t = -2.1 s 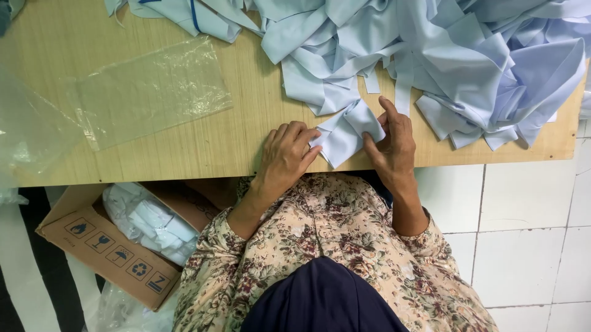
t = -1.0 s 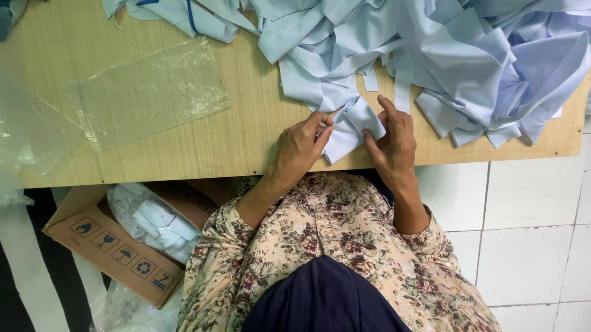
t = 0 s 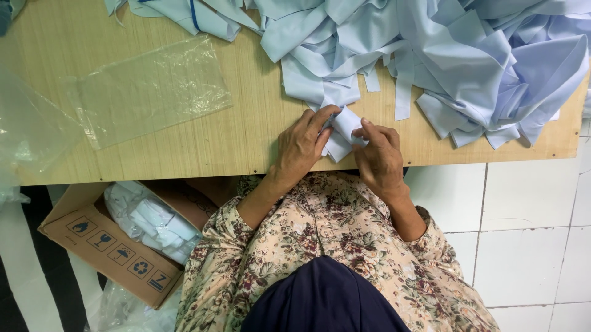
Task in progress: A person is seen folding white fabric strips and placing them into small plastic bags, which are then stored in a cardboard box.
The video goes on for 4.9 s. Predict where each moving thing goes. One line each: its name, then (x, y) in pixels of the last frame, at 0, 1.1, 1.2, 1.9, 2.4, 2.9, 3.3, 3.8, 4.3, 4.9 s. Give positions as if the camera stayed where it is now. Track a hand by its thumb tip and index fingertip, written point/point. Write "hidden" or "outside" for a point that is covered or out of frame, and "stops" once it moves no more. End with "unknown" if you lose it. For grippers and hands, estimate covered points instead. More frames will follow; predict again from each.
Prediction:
small rolled pale fabric bundle: (344, 131) (338, 133) (339, 134) (329, 145) (289, 109) (256, 82) (254, 97) (243, 103) (238, 97) (199, 98)
narrow clear plastic bag: (151, 92) (151, 92) (151, 92) (151, 92) (151, 92) (159, 99) (159, 108) (162, 105) (183, 117) (174, 123)
left hand: (328, 130)/(336, 108) (323, 143)/(333, 124) (324, 145)/(333, 129) (322, 153)/(325, 145) (210, 89)/(199, 75) (214, 108)/(218, 106) (210, 120)/(218, 110) (234, 125)/(234, 114) (240, 111)/(225, 80) (239, 108)/(211, 77)
right hand: (356, 144)/(362, 118) (348, 142)/(337, 136) (345, 151)/(335, 141) (331, 153)/(326, 132) (295, 117)/(284, 94) (259, 88)/(252, 62) (263, 100)/(254, 74) (245, 107)/(239, 85) (244, 102)/(240, 81) (232, 64)/(234, 42)

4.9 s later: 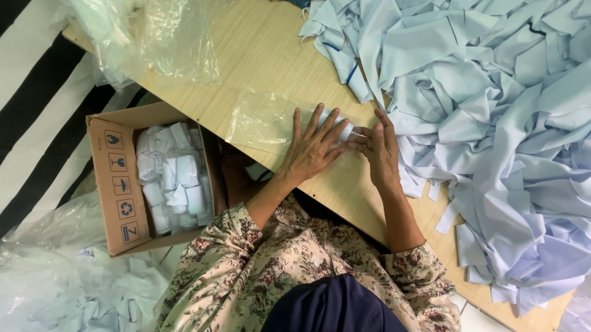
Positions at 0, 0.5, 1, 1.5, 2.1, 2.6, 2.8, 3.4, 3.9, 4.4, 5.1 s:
small rolled pale fabric bundle: (334, 125) (282, 110) (280, 109) (248, 96) (250, 93) stops
narrow clear plastic bag: (288, 126) (277, 120) (278, 121) (261, 117) (274, 121) (273, 115) stops
wide curved pale fabric piece: hidden hidden hidden hidden hidden (411, 163) (411, 163) (425, 161) (446, 179) (450, 171) (457, 181)
long pale fabric strip: hidden hidden hidden hidden hidden hidden hidden hidden hidden (452, 98) (510, 131)
left hand: (347, 149)/(350, 119) (340, 147)/(345, 119) (285, 113)/(275, 88) (286, 120)/(288, 94) (301, 125)/(289, 93) (363, 115)/(376, 95) (404, 91)/(410, 57) (423, 136)/(433, 133) (416, 145)/(434, 136) (396, 70)/(403, 61) (471, 102)/(478, 98)
right hand: (383, 123)/(379, 111) (361, 105)/(333, 90) (353, 105)/(327, 93) (319, 93)/(293, 83) (343, 128)/(339, 111) (448, 113)/(450, 98) (473, 121)/(479, 105) (507, 122)/(525, 110) (459, 145)/(472, 126) (499, 157)/(488, 154) (535, 174)/(522, 172)

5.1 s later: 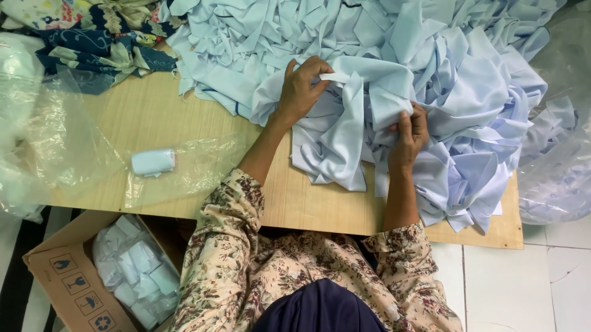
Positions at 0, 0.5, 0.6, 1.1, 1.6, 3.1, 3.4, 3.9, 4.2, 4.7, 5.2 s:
wide curved pale fabric piece: (331, 149) (331, 149) (331, 149) (331, 149) (322, 177) (325, 190) (327, 197) (330, 194) (328, 192) (339, 186) (339, 186)
long pale fabric strip: (374, 88) (344, 113) (345, 110) (371, 112) (370, 114) (370, 114) (370, 114) (370, 114) (370, 114) (372, 113) (378, 149)
small pale fabric scrap: hidden hidden hidden hidden hidden (306, 149) (312, 157) (284, 142) (271, 154) (285, 140) hidden
left hand: (329, 81)/(330, 76) (261, 95)/(262, 91) (246, 94)/(248, 93) (285, 128)/(288, 113) (316, 153)/(319, 141) (285, 155)/(294, 148) (303, 159)/(304, 155) (252, 137)/(260, 135) (230, 158)/(235, 155) (273, 114)/(266, 95) (335, 137)/(335, 133)
right hand: (406, 113)/(399, 115) (440, 117)/(428, 122) (446, 117)/(444, 110) (407, 131)/(443, 117) (333, 207)/(333, 213) (352, 213)/(349, 198) (351, 223)/(345, 216) (359, 206)/(354, 200) (340, 192)/(335, 186) (383, 131)/(409, 102) (415, 161)/(409, 152)

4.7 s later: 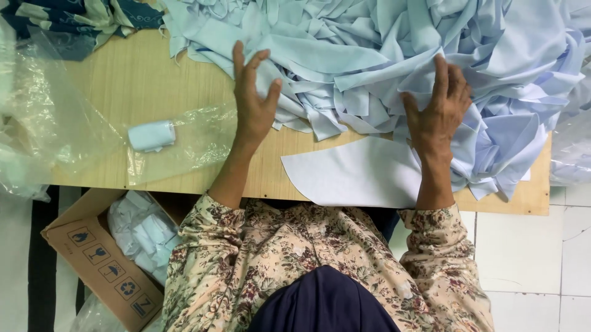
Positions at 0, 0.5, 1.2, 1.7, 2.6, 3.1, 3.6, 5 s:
long pale fabric strip: (392, 72) (399, 116) (404, 156) (354, 168) (285, 182) (281, 163) (285, 153) (342, 153)
left hand: (278, 78)/(269, 55) (350, 102)/(350, 99) (358, 169)/(364, 156) (356, 223)/(359, 211) (188, 145)/(165, 121) (179, 137)/(152, 126) (189, 135)/(158, 126) (310, 183)/(309, 178)
right hand: (405, 94)/(440, 58) (443, 130)/(436, 119) (455, 173)/(464, 150) (367, 173)/(351, 154) (406, 215)/(403, 208) (385, 169)/(385, 151) (385, 136)/(383, 123) (290, 146)/(293, 145)

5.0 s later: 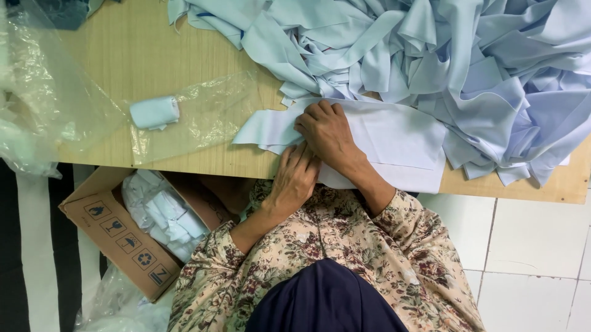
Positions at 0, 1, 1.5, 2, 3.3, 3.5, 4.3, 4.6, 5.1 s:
long pale fabric strip: (356, 131) (353, 135) (376, 136) (390, 148) (365, 139) (364, 139) (362, 138) (363, 146) (364, 149)
left hand: (319, 164)/(318, 159) (309, 157)/(319, 146) (303, 148)/(305, 136) (303, 150)/(308, 140) (292, 139)/(296, 127) (287, 133)/(288, 118) (301, 114)/(302, 110) (297, 123)/(298, 121) (295, 133)/(297, 130)
right hand: (297, 123)/(301, 122) (365, 132)/(375, 117) (518, 182)/(504, 168) (558, 220)/(521, 210) (472, 114)/(472, 109) (436, 134)/(449, 127) (429, 141)/(430, 130) (439, 151)/(435, 150) (439, 163)/(431, 159)

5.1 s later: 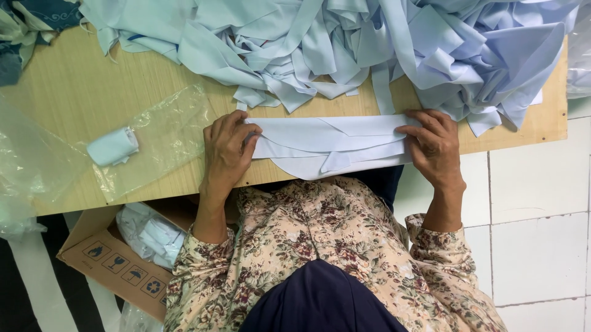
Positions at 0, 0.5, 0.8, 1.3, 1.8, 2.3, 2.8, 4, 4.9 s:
wide curved pale fabric piece: (334, 159) (339, 162) (340, 163) (342, 156) (343, 143) (343, 143) (339, 141) (308, 141) (310, 144)
long pale fabric strip: (329, 136) (332, 138) (333, 138) (332, 138) (335, 135) (335, 134) (331, 133) (305, 136) (307, 139)
left hand: (256, 135)/(258, 132) (300, 180)/(301, 171) (310, 179)/(310, 175) (313, 161)/(310, 158) (314, 142)/(310, 138) (312, 139)/(307, 135) (344, 147)/(347, 143) (343, 132)/(346, 113) (348, 141)/(345, 123)
right hand: (408, 132)/(399, 130) (401, 168)/(403, 167) (388, 164)/(397, 166) (405, 155)/(408, 160) (408, 145)/(421, 139) (419, 131)/(425, 135) (411, 126)/(423, 126) (356, 130)/(357, 96) (357, 140)/(366, 118)

